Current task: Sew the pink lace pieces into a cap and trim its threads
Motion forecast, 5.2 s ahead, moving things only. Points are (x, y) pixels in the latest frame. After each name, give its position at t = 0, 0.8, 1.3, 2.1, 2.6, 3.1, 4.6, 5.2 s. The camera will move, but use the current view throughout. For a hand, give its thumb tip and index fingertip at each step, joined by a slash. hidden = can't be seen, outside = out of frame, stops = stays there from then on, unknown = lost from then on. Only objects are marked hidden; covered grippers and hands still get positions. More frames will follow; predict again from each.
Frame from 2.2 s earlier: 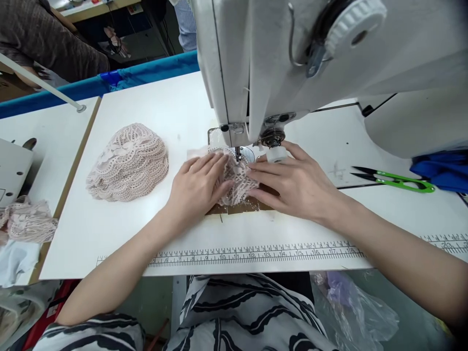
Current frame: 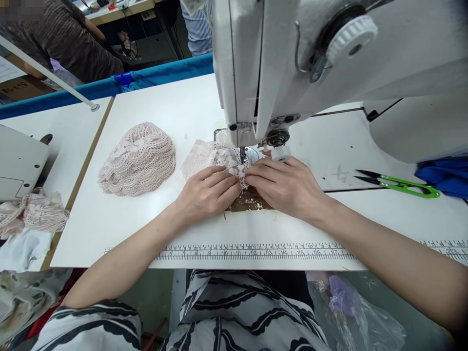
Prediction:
single pink lace piece: (219, 163) (238, 165) (236, 167) (220, 163) (219, 163) (218, 160) (219, 153) (217, 152)
left hand: (237, 191)/(243, 191) (241, 163)/(243, 162) (237, 165)/(238, 166) (237, 187)/(247, 173) (237, 186)/(248, 172) (235, 181)/(248, 168) (236, 182)/(245, 176) (235, 179)/(245, 170)
right hand: (257, 175)/(247, 181) (254, 157)/(246, 156) (253, 160)/(246, 160) (259, 180)/(251, 184) (258, 180)/(252, 184) (259, 176)/(251, 180) (252, 180)/(245, 177) (252, 176)/(246, 173)

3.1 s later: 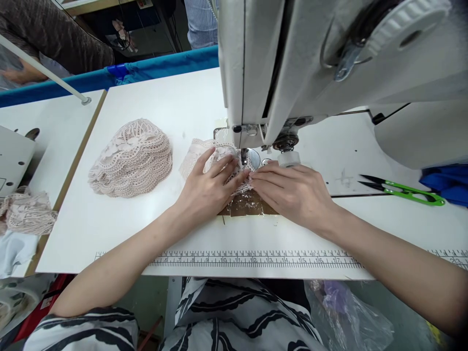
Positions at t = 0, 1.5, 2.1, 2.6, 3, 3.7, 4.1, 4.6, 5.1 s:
single pink lace piece: (218, 161) (219, 154) (217, 152) (217, 152) (217, 148) (208, 141) (216, 200) (185, 280) outside
left hand: (235, 184)/(248, 170) (236, 185)/(246, 179) (235, 182)/(245, 172) (236, 182)/(243, 171) (237, 179)/(244, 166) (228, 167)/(233, 155) (220, 182)/(207, 197) (155, 247)/(167, 253) outside/(203, 304)
right hand: (261, 179)/(252, 184) (253, 184)/(246, 180) (253, 179)/(247, 175) (253, 177)/(248, 170) (253, 175)/(248, 166) (262, 172)/(255, 166) (259, 174)/(249, 167) (199, 302)/(215, 280) outside/(215, 346)

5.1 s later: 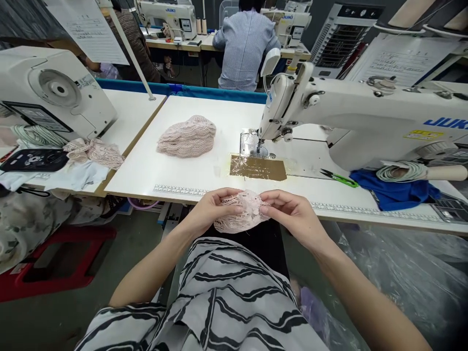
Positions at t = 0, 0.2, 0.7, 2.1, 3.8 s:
single pink lace piece: (241, 211) (249, 217) (240, 204) (194, 127) hidden
left hand: (244, 211)/(245, 195) (242, 202)/(236, 206) (231, 189)/(236, 191) (189, 116)/(192, 116) (138, 229)/(149, 236)
right hand: (260, 208)/(256, 200) (266, 206)/(260, 200) (265, 202)/(256, 196) (210, 124)/(211, 117) (191, 109)/(193, 115)

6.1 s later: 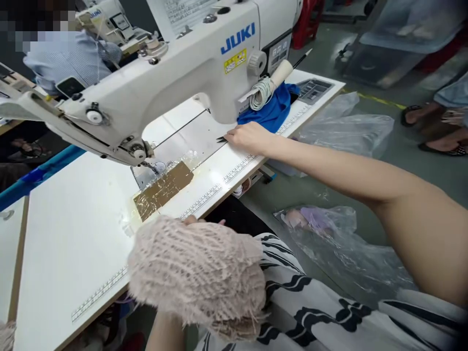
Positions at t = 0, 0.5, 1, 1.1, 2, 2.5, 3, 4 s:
stack of pink lace pieces: hidden hidden (252, 245) (253, 246) (248, 256) (266, 258) (269, 248) (272, 247)
green thread snips: (228, 138) (264, 165) (324, 200) (300, 210) (303, 243) (332, 232) hidden hidden
right hand: (238, 136)/(230, 140) (262, 155)/(251, 154) (301, 191)/(295, 195) (280, 214)/(270, 205) (262, 236)/(262, 220) (301, 223)/(298, 227) (327, 220)/(305, 209) (329, 220)/(316, 206)

